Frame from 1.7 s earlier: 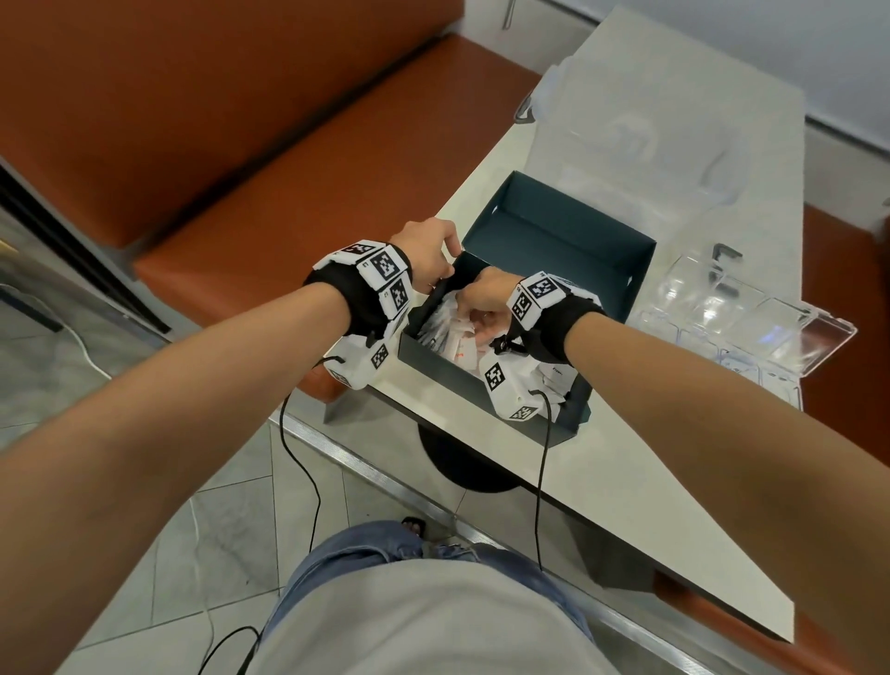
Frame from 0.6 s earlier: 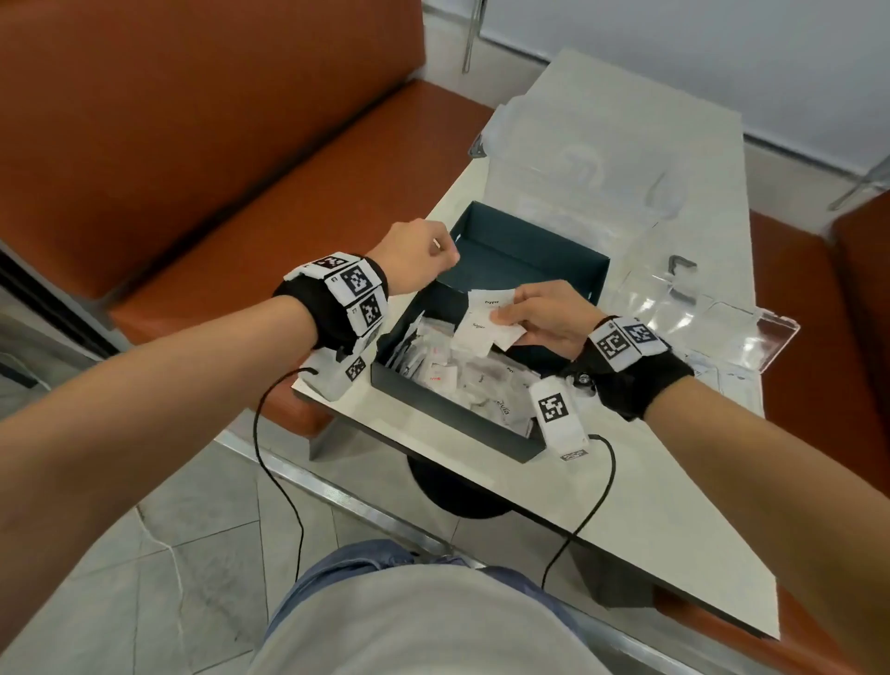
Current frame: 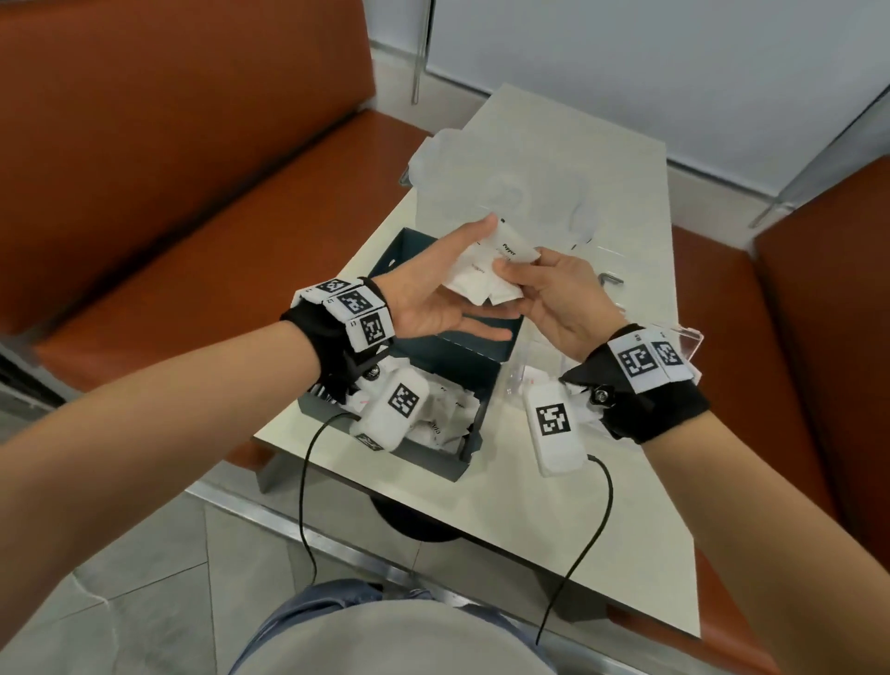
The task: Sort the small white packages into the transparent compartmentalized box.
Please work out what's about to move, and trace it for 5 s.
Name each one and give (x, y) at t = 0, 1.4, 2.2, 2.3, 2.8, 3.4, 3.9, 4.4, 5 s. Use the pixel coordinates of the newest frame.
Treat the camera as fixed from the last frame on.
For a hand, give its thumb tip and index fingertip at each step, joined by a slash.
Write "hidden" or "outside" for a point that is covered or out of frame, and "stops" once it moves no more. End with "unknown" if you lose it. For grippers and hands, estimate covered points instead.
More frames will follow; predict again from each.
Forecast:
bunch of small white packets: (489, 264) (532, 306) (530, 309) (531, 308) (568, 294) (589, 284) (612, 280) (633, 278) (650, 277)
small white packet: hidden (592, 366) (570, 388) (571, 388) (577, 389) (577, 389) (577, 389) (577, 389) hidden
left hand: (502, 225)/(528, 271) (566, 301)/(562, 301) (559, 285)/(557, 291) (557, 282)/(558, 289) (577, 306)/(573, 273) (605, 258)/(615, 258) (617, 287)/(620, 265) (655, 300)/(640, 275) (675, 288)/(660, 277)
right hand: (495, 266)/(494, 259) (604, 347)/(594, 348) (578, 389)/(563, 372) (585, 379)/(569, 362) (595, 298)/(583, 286) (601, 289)/(607, 275) (645, 283)/(637, 273) (668, 295)/(669, 291) (693, 296)/(690, 291)

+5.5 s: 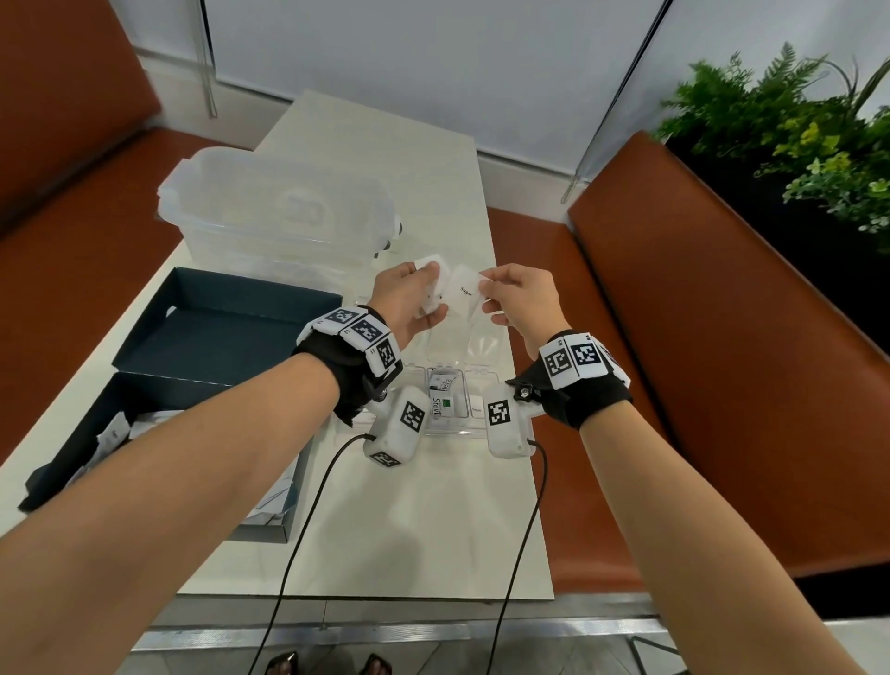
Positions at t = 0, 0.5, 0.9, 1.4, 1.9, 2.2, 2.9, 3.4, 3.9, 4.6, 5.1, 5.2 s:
bunch of small white packets: (432, 280) (424, 287) (429, 277) (424, 275) (428, 262) (421, 256) (433, 248) (435, 263) (397, 276) (307, 346) (300, 338) (299, 336)
small white pepper packet: (464, 290) (487, 369) (484, 391) (482, 407) (483, 400) (483, 400) (483, 400) hidden hidden hidden hidden hidden
white packet with red print: hidden hidden hidden hidden hidden hidden (436, 242) (447, 256) (412, 268) (366, 390) stops
left hand: (438, 265)/(439, 272) (421, 273)/(424, 275) (428, 262)/(432, 263) (421, 260)/(426, 264) (424, 248)/(432, 255) (415, 240)/(423, 244) (436, 264)/(437, 238) (432, 235)/(443, 249) (388, 285)/(410, 261) (308, 324)/(328, 314) (309, 320)/(325, 308) (308, 316)/(324, 306)
right hand: (485, 282)/(479, 278) (500, 360)/(486, 363) (491, 382)/(473, 373) (489, 404)/(475, 400) (500, 348)/(477, 356) (495, 336)/(474, 343) (486, 253)/(472, 246) (463, 245)/(458, 239) (423, 264)/(424, 263) (375, 376)/(366, 373) (374, 390)/(364, 377) (365, 397)/(358, 370)

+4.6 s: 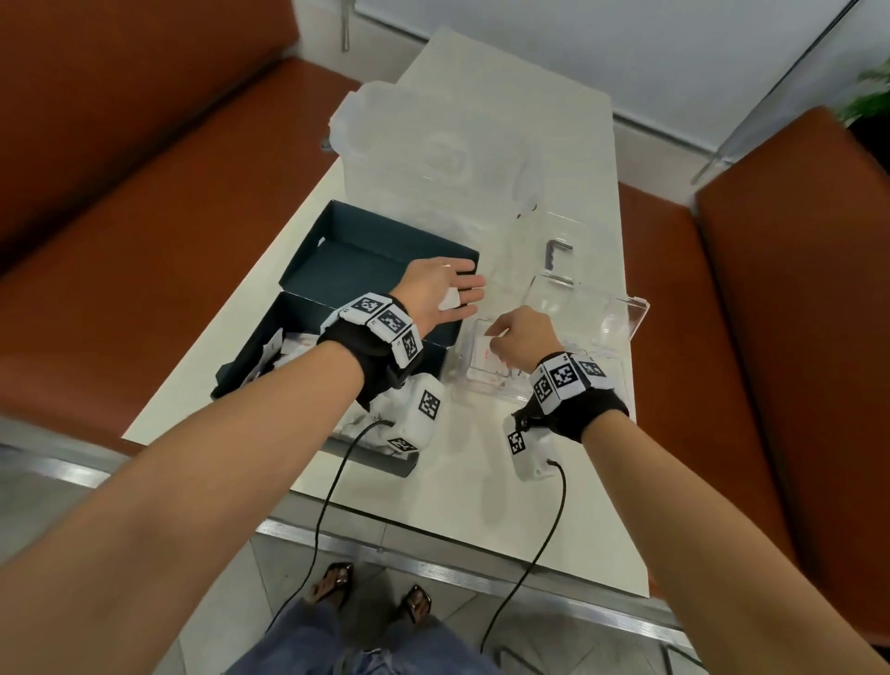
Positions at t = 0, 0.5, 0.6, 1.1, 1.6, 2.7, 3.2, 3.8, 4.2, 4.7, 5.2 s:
bunch of small white packets: (449, 298) (445, 289) (445, 286) (452, 280) (504, 286) (482, 355) (482, 363) hidden hidden hidden hidden
left hand: (454, 276)/(471, 269) (457, 273)/(471, 262) (458, 268)/(471, 260) (464, 259)/(480, 263) (520, 294)/(520, 271) (472, 303)/(480, 300) (482, 294)/(493, 290) (295, 280)/(301, 270) (265, 320)/(266, 329) (261, 323)/(272, 332) (264, 323)/(273, 332)
right hand: (503, 339)/(490, 334) (495, 352)/(485, 337) (486, 357)/(481, 330) (502, 344)/(478, 329) (516, 270)/(506, 262) (480, 356)/(472, 344) (485, 360)/(482, 332) (343, 324)/(339, 312) (297, 350)/(299, 335) (278, 393)/(249, 388) (262, 372)/(251, 378)

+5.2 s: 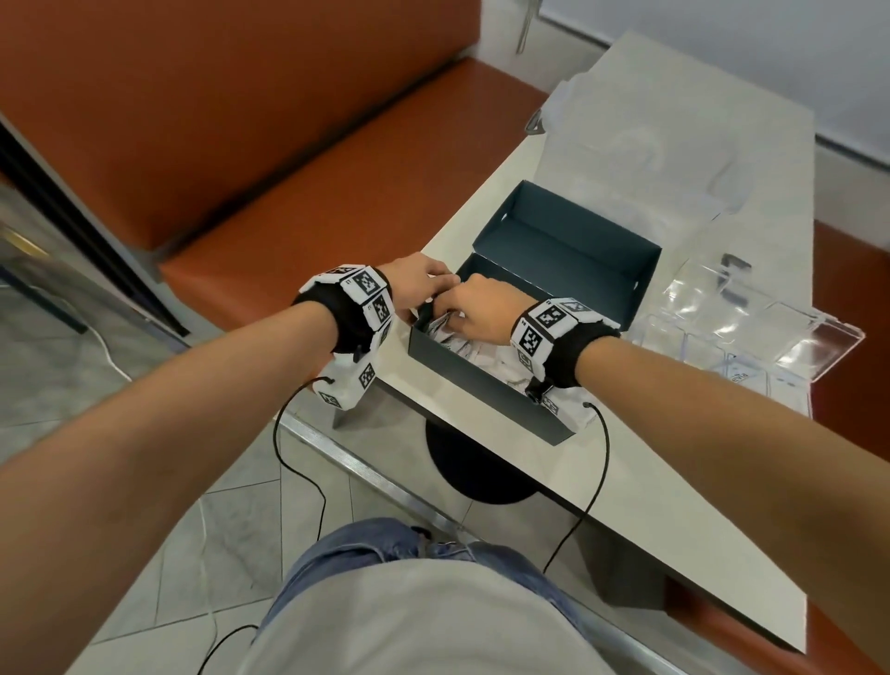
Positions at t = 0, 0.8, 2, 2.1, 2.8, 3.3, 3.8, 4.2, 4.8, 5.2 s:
bunch of white Stevia packets: hidden (569, 231) (795, 283) (805, 293) (776, 297) (778, 302) (779, 301) (782, 321) (817, 298) (830, 306)
small white pepper packet: hidden (573, 249) (862, 305) (880, 311) (815, 397) (783, 407) (779, 414) (787, 415) stops
left hand: (457, 276)/(458, 287) (613, 152)/(610, 196) (851, 294)/(831, 295) (860, 306)/(845, 309) (816, 300)/(800, 316) (817, 308)/(803, 323) (820, 307)/(806, 324) (793, 310)/(809, 313) (882, 242)/(883, 324) (859, 255)/(860, 321)
right hand: (451, 317)/(437, 321) (588, 221)/(571, 221) (877, 313)/(885, 306) outside (847, 381)/(828, 384) (795, 403)/(780, 388) (773, 423)/(764, 399) (786, 410)/(773, 403) (806, 313)/(818, 292) (831, 320)/(819, 313)

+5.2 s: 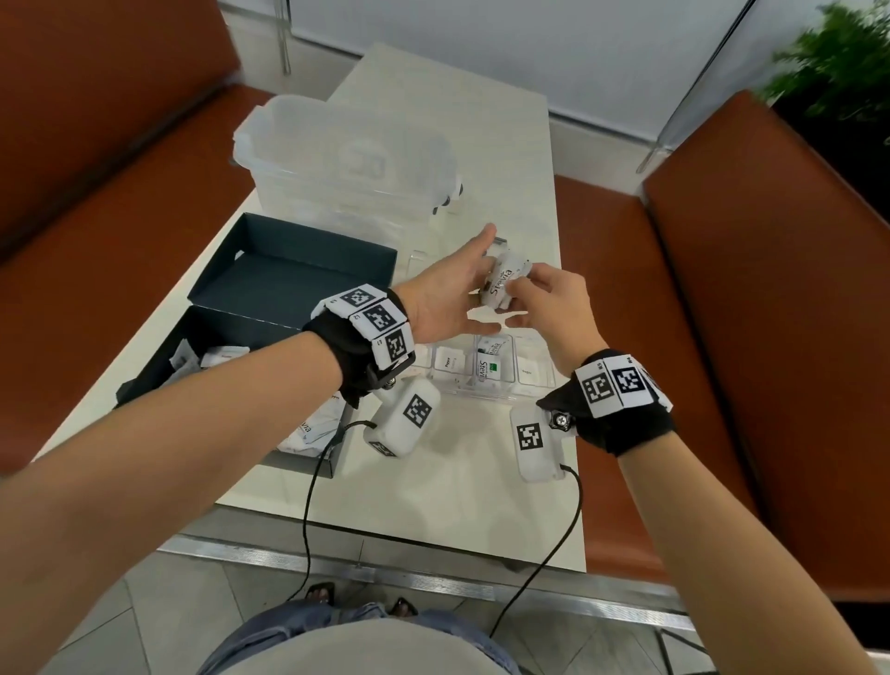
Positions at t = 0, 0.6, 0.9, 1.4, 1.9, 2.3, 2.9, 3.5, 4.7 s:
bunch of white Stevia packets: (503, 276) (488, 269) (478, 267) (449, 264) (454, 294) hidden hidden (493, 261) (461, 263)
white and green Stevia packet: hidden (506, 301) (496, 296) (508, 311) (503, 311) (490, 338) (486, 336) (490, 312) (487, 362)
left hand: (498, 230)/(529, 282) (490, 299)/(494, 279) (484, 288)/(483, 277) (458, 284)/(451, 271) (464, 302)/(460, 307) (454, 320)/(459, 310) (454, 321)/(460, 310) (496, 298)/(489, 285) (486, 260)/(479, 279)
right hand: (512, 286)/(501, 283) (502, 278)/(511, 264) (501, 279)/(507, 269) (516, 306)/(520, 303) (515, 307)/(513, 305) (508, 336)/(501, 336) (504, 335)/(499, 331) (501, 287)/(498, 272) (495, 356)/(487, 348)

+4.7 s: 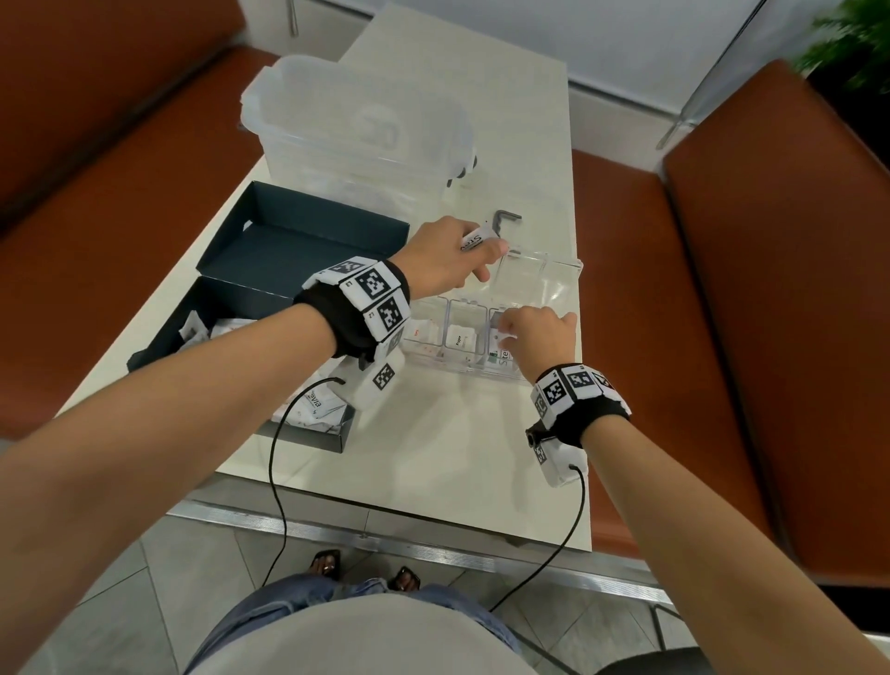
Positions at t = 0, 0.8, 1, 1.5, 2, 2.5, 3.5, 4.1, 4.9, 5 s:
bunch of white Stevia packets: (478, 238) (482, 267) (517, 262) (550, 313) (508, 331) (499, 335) hidden (491, 337) stops
left hand: (504, 236)/(496, 255) (495, 200)/(509, 278) (526, 192)/(539, 282) (539, 276)/(530, 285) (513, 288)/(511, 292) (501, 284)/(500, 288) (324, 228)/(320, 236) (219, 318)/(224, 324) (223, 326)/(231, 329) (224, 327)/(231, 329)
right hand: (507, 336)/(499, 327) (504, 261)/(497, 249) (523, 255)/(524, 254) (564, 301)/(561, 308) (526, 308)/(519, 310) (506, 307)/(508, 303) (322, 213)/(309, 215) (242, 370)/(255, 334) (249, 360)/(258, 335) (248, 359)/(257, 333)

